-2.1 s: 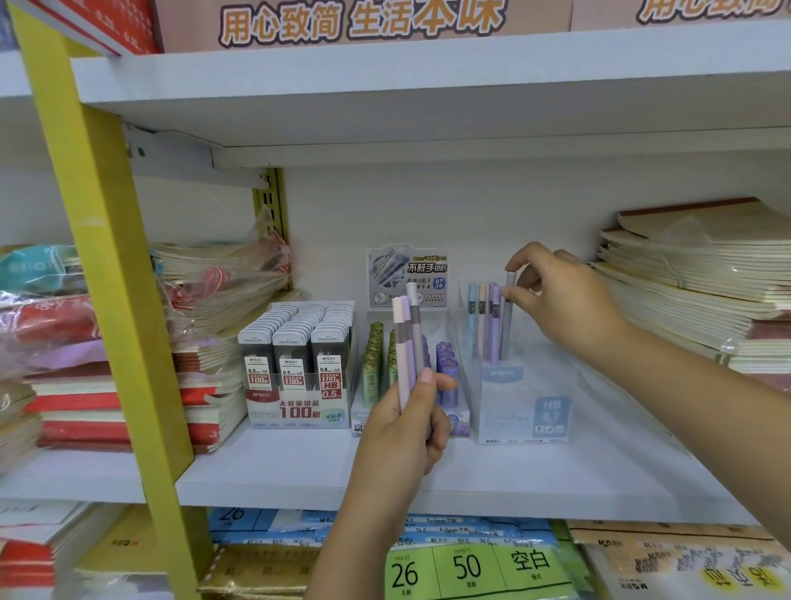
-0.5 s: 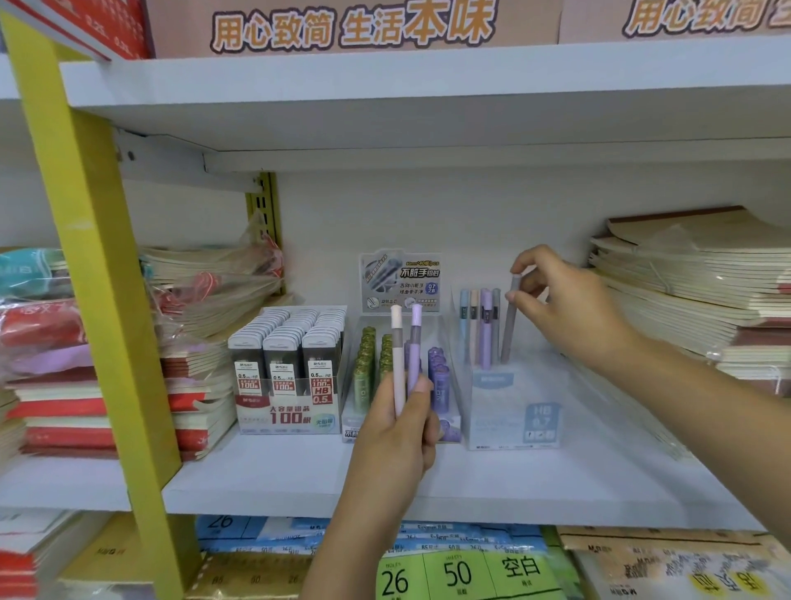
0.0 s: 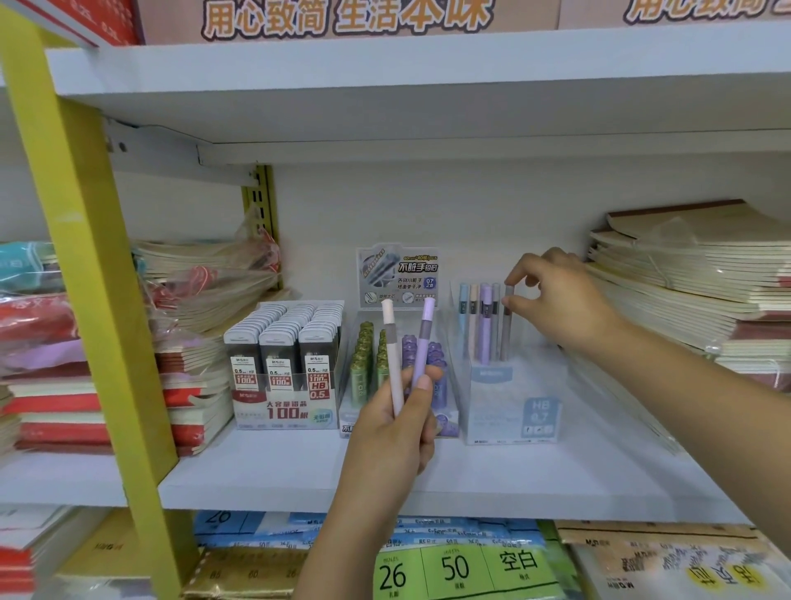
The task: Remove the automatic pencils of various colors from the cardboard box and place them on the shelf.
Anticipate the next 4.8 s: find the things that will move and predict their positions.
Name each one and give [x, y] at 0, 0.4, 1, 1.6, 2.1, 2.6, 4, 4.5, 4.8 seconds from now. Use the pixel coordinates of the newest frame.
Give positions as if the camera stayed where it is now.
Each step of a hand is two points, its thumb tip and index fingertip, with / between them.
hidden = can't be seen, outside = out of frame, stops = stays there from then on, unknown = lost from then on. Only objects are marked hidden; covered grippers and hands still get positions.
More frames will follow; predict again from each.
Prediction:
purple mechanical pencil: [423, 345] [423, 344] [427, 345] [495, 315] [493, 321] stops
pale pink mechanical pencil: [393, 355] [394, 355] [396, 357] [408, 358] [415, 357] [435, 343] [475, 324] [487, 330] [487, 330]
left hand: [422, 370]/[447, 368] [423, 371]/[449, 367] [430, 373]/[452, 367] [415, 373]/[426, 397] [414, 372]/[432, 398] [429, 364]/[452, 372] [480, 417]/[478, 358] [415, 553]/[421, 504] outside
right hand: [504, 296]/[511, 284] [509, 292]/[501, 283] [427, 326]/[418, 297] [501, 288]/[500, 267] [496, 295]/[491, 281] [493, 276]/[478, 273] [483, 297]/[468, 282] [535, 390]/[511, 380] outside

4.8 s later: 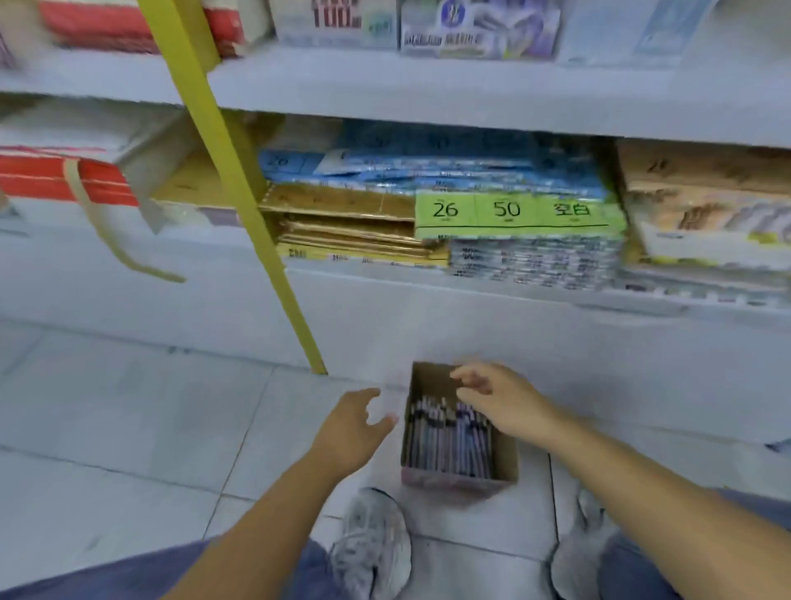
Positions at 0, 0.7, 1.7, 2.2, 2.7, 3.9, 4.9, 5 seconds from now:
pale pink mechanical pencil: hidden hidden [459, 414] [634, 121] outside hidden hidden hidden
light blue mechanical pencil: hidden hidden [445, 402] [634, 36] outside outside outside outside
pale pink mechanical pencil: hidden hidden [438, 392] [610, 5] outside outside outside outside
left hand: [397, 412]/[379, 387] [403, 462]/[411, 432] [433, 423]/[419, 380] [630, 123]/[626, 147] outside outside outside outside
right hand: [458, 388]/[449, 376] [417, 435]/[430, 423] [436, 385]/[430, 381] outside/[589, 17] outside outside outside outside

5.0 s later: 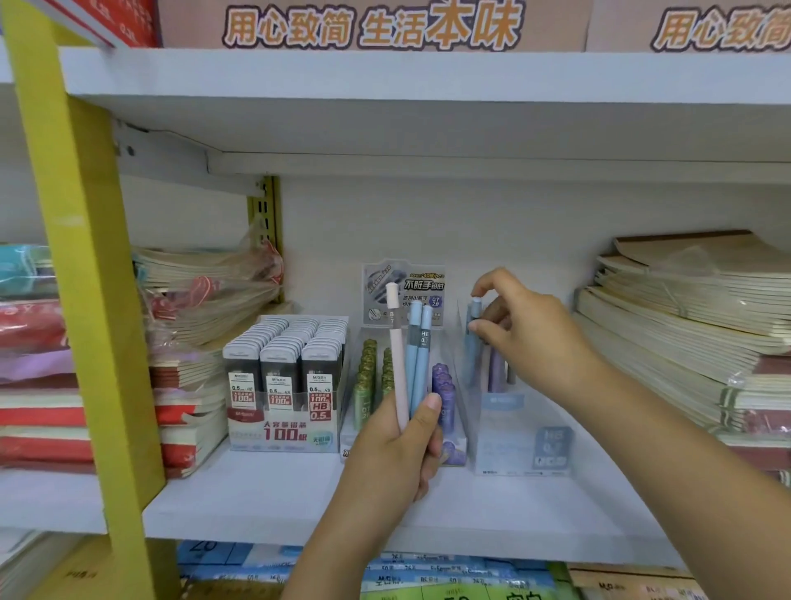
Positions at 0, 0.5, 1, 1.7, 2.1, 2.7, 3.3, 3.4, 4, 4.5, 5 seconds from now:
purple mechanical pencil: hidden hidden [481, 383] [536, 338] [519, 352] [507, 355] stops
light blue mechanical pencil: [421, 360] [438, 357] [465, 363] [440, 355] [447, 362] [464, 361] [528, 317] [505, 332] [486, 351] [477, 350] [477, 350]
gray mechanical pencil: hidden hidden hidden hidden hidden [460, 348] [432, 347] [433, 348] [433, 358] [438, 361] [518, 331]
light blue mechanical pencil: [412, 358] [427, 355] [444, 354] [425, 351] [434, 358] [443, 353] [417, 352] [418, 352] [419, 361] [424, 362] [432, 354]
pale pink mechanical pencil: [398, 355] [411, 352] [422, 350] [407, 348] [415, 353] [423, 348] [398, 347] [399, 348] [399, 356] [403, 357] [415, 349]
left hand: [433, 391]/[432, 429] [451, 392]/[449, 430] [468, 391]/[482, 409] [440, 385]/[459, 394] [447, 388]/[470, 398] [464, 388]/[491, 396] [430, 381]/[461, 397] [432, 383]/[463, 399] [428, 388]/[456, 410] [434, 394]/[459, 411] [449, 391]/[470, 396]
right hand: [470, 323]/[472, 300] [466, 308]/[454, 295] [498, 326]/[500, 301] [542, 303]/[553, 290] [516, 329]/[523, 314] [516, 307]/[504, 292] [540, 297]/[573, 265] [512, 314]/[527, 284] [491, 332]/[487, 311] [485, 317]/[474, 290] [541, 280]/[546, 258]

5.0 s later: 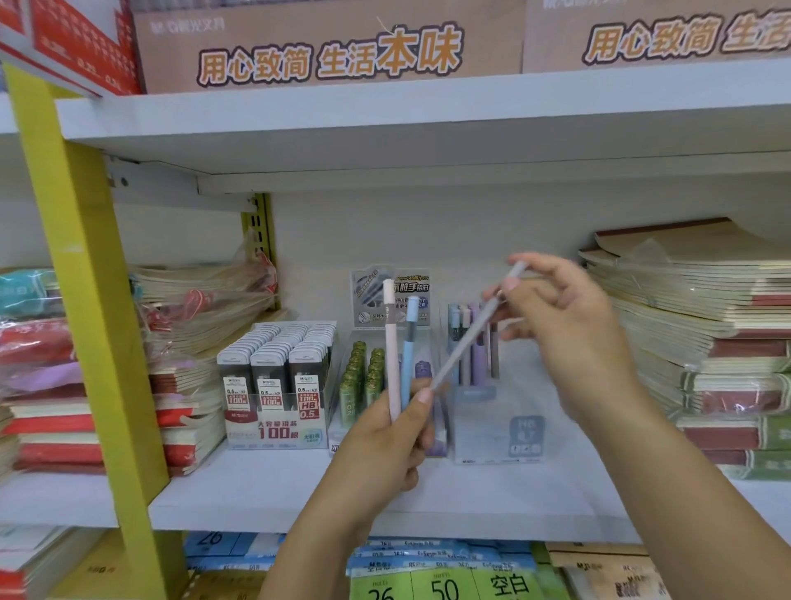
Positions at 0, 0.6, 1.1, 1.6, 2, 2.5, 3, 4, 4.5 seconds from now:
gray mechanical pencil: [476, 328] [509, 341] [513, 341] [505, 344] [498, 350] [498, 350] [498, 350] hidden hidden
light blue mechanical pencil: [408, 353] [423, 354] [426, 355] [428, 357] [429, 357] [458, 354] [491, 333] [460, 350] [459, 349]
pale pink mechanical pencil: [392, 349] [406, 353] [410, 355] [411, 356] [410, 357] [439, 352] [409, 347] [419, 346] [450, 339]
left hand: [424, 386]/[445, 390] [421, 377]/[442, 406] [423, 379]/[443, 410] [423, 383]/[443, 411] [424, 383]/[444, 413] [450, 381]/[474, 403] [399, 376]/[420, 408] [406, 380]/[427, 403] [428, 379]/[456, 396]
right hand: [503, 279]/[506, 259] [513, 320]/[511, 302] [514, 320]/[507, 300] [509, 320]/[505, 300] [515, 321]/[506, 291] [464, 326]/[467, 301] [501, 304]/[507, 287] [467, 328]/[457, 309] [465, 310]/[455, 279]

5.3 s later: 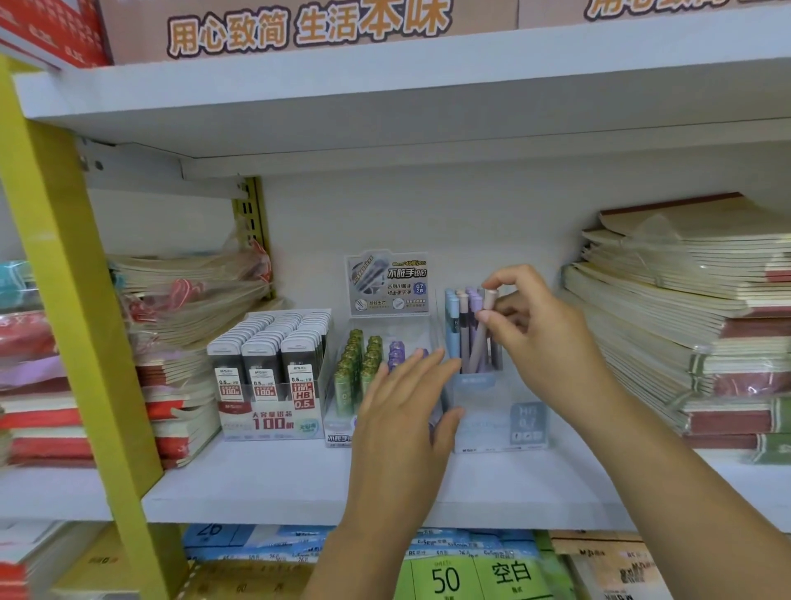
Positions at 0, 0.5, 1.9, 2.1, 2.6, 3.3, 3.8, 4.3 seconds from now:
left hand: [465, 407]/[459, 355] [463, 409]/[457, 354] outside outside outside outside outside outside
right hand: [478, 311]/[484, 293] [478, 314]/[465, 287] outside outside outside outside outside outside

